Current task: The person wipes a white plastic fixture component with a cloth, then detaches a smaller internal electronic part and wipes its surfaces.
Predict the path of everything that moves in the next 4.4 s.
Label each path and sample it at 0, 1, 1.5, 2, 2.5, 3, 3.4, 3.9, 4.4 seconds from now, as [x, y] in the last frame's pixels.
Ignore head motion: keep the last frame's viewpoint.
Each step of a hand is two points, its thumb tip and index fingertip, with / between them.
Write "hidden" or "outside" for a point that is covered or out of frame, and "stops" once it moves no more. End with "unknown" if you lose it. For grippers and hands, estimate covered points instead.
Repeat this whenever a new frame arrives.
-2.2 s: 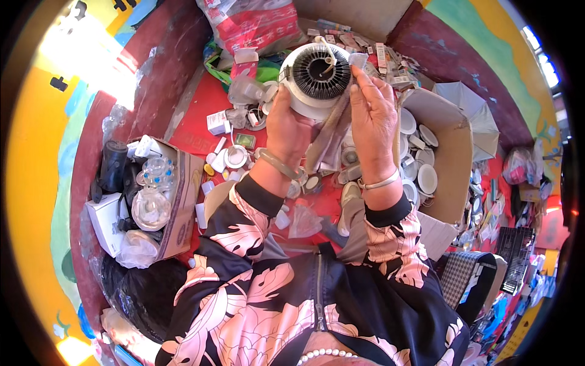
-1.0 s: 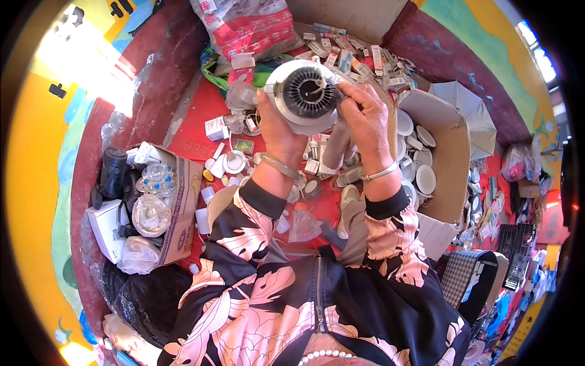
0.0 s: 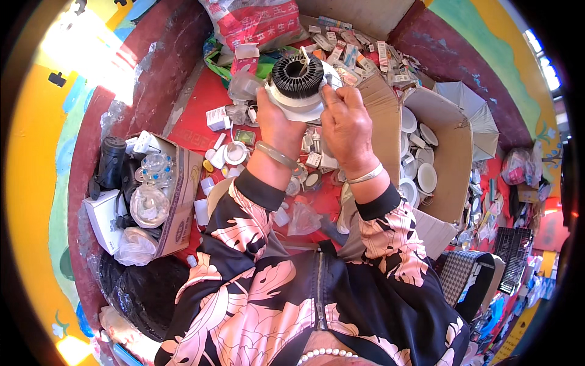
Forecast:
white downlight fixture with black heat sink: [299, 84] [292, 80] [292, 79] [290, 79] [308, 79] [294, 84] [277, 80] [283, 78] [289, 76]
grey-beige cloth: [329, 87] [315, 134] [309, 160] [303, 146] [301, 103] [304, 139] [345, 109] [337, 97] [305, 123]
left hand: [264, 85]/[289, 68] [254, 78]/[278, 58] [251, 82]/[279, 57] [250, 81]/[279, 60] [274, 80]/[306, 78] [252, 78]/[284, 64] [235, 83]/[255, 63] [242, 83]/[264, 62] [248, 79]/[278, 62]
right hand: [331, 107]/[327, 88] [330, 106]/[321, 87] [322, 105]/[320, 85] [310, 114]/[306, 95] [313, 107]/[305, 90] [310, 126]/[299, 102] [384, 85]/[381, 72] [370, 86]/[358, 75] [292, 145]/[285, 125]

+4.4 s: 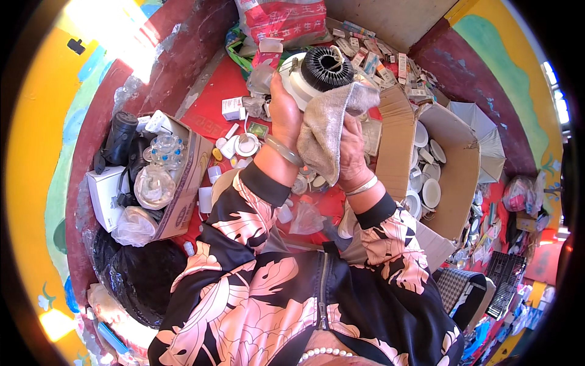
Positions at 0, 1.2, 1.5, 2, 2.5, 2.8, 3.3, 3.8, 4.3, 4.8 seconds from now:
white downlight fixture with black heat sink: [317, 75] [324, 80] [341, 93] [352, 105] [366, 97] [336, 84] [354, 131] [351, 159] [354, 138] [354, 155]
grey-beige cloth: [329, 124] [389, 130] [382, 121] [397, 114] [371, 141] [358, 136] [406, 98] [359, 121] [385, 103] [369, 111]
left hand: [276, 72]/[308, 59] [281, 65]/[308, 54] [307, 69]/[334, 63] [317, 69]/[342, 69] [328, 81]/[352, 80] [298, 63]/[325, 62] [329, 84]/[342, 107] [351, 102]/[355, 127] [325, 85]/[338, 105] [355, 109]/[354, 129]
right hand: [313, 143]/[310, 122] [405, 108]/[390, 96] [395, 111]/[382, 95] [388, 113]/[388, 96] [391, 113]/[392, 98] [368, 125]/[361, 111] [441, 113]/[423, 94] [357, 143]/[361, 134] [390, 125]/[381, 121] [364, 127]/[359, 127]

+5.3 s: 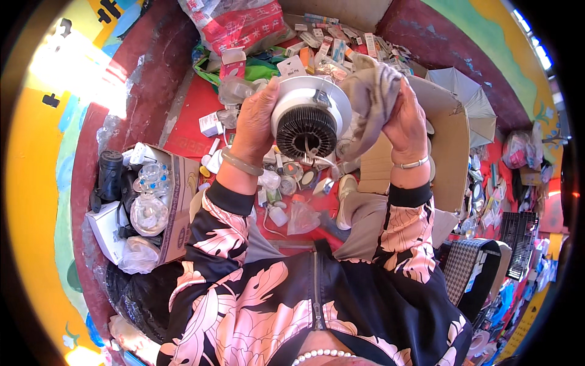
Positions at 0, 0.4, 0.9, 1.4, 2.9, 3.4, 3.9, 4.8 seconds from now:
white downlight fixture with black heat sink: [310, 119] [312, 128] [311, 136] [316, 131] [311, 118] [317, 116] [327, 130] [318, 123]
grey-beige cloth: [370, 101] [345, 96] [345, 100] [346, 89] [365, 124] [361, 121] [360, 146] [347, 143]
left hand: [271, 80]/[294, 88] [284, 88]/[302, 97] [291, 90]/[307, 110] [287, 92]/[304, 104] [288, 87]/[301, 104] [287, 88]/[304, 101] [314, 102]/[323, 110] [311, 101]/[315, 100]
right hand: [401, 78]/[382, 69] [352, 114]/[341, 103] [347, 116]/[332, 104] [344, 108]/[336, 94] [388, 110]/[378, 110] [365, 107]/[362, 94] [348, 117]/[340, 103] [353, 100]/[344, 100]

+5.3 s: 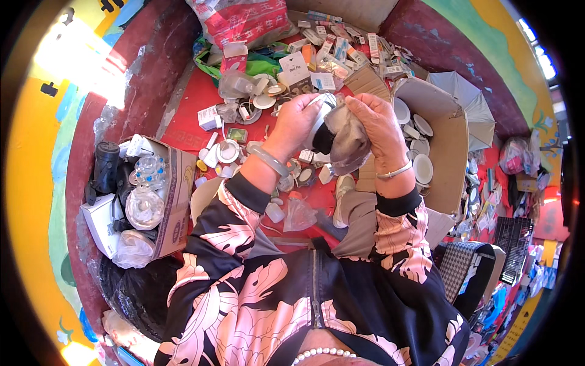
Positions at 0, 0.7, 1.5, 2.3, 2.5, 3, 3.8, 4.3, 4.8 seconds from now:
white downlight fixture with black heat sink: [321, 123] [322, 105] [331, 114] [334, 121] [335, 123] [317, 110] [321, 121] [323, 120] [316, 110]
grey-beige cloth: [347, 139] [347, 136] [360, 140] [361, 139] [365, 138] [385, 121] [344, 156] [351, 143] [362, 109]
left hand: [320, 102]/[325, 98] [330, 107]/[327, 99] [336, 118]/[333, 114] [337, 121]/[339, 115] [333, 122]/[337, 115] [292, 78]/[311, 86] [298, 82]/[319, 91] [298, 83]/[314, 92] [297, 79]/[313, 89]
right hand: [350, 99]/[344, 106] [354, 98]/[349, 100] [363, 108]/[362, 106] [365, 106]/[365, 106] [374, 103]/[374, 103] [409, 90]/[407, 91] [349, 114]/[341, 109] [352, 112]/[347, 108] [380, 89]/[372, 83]

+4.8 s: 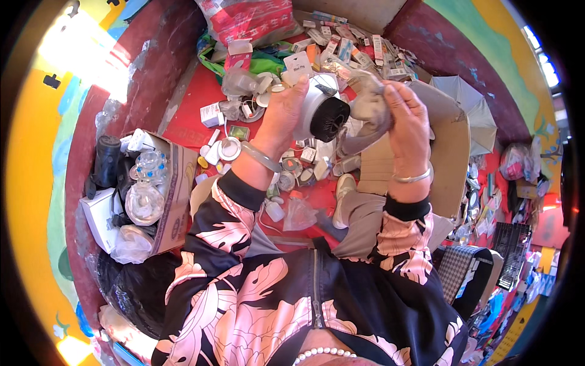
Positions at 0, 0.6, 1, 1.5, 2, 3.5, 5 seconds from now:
white downlight fixture with black heat sink: [321, 110] [308, 85] [318, 107] [318, 103] [318, 97] [322, 104] [316, 96]
grey-beige cloth: [367, 110] [332, 92] [374, 111] [351, 97] [315, 147] [384, 110] [379, 117]
left hand: [303, 78]/[319, 88] [288, 79]/[306, 87] [292, 76]/[314, 87] [298, 80]/[316, 94] [302, 86]/[318, 105] [286, 75]/[304, 77] [284, 75]/[302, 80]
right hand: [386, 91]/[378, 85] [317, 126]/[305, 105] [404, 86]/[397, 75] [339, 109]/[335, 99] [326, 110]/[322, 102] [407, 93]/[405, 83] [412, 97]/[406, 90]

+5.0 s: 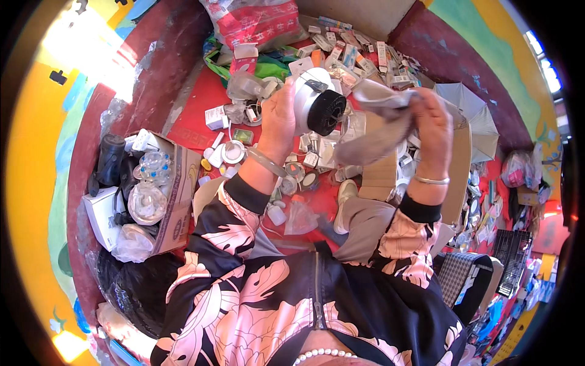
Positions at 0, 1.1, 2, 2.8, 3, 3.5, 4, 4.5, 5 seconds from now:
white downlight fixture with black heat sink: [318, 102] [324, 109] [296, 98] [305, 98] [304, 102] [297, 101] [289, 82] [273, 81] [289, 78]
grey-beige cloth: [379, 124] [356, 134] [374, 129] [364, 107] [322, 126] [363, 95] [300, 95] [336, 124] [316, 133]
left hand: [287, 82]/[305, 86] [294, 89]/[308, 88] [261, 82]/[282, 75] [270, 80]/[293, 75] [280, 85]/[306, 83] [260, 85]/[283, 76] [269, 82]/[294, 77] [239, 78]/[258, 64] [265, 75]/[281, 62]
right hand: [412, 104]/[406, 97] [372, 99]/[369, 93] [392, 92]/[385, 87] [350, 103]/[353, 89] [321, 109]/[332, 83] [392, 100]/[381, 82] [313, 123]/[300, 100] [359, 113]/[345, 100] [327, 110]/[317, 104]

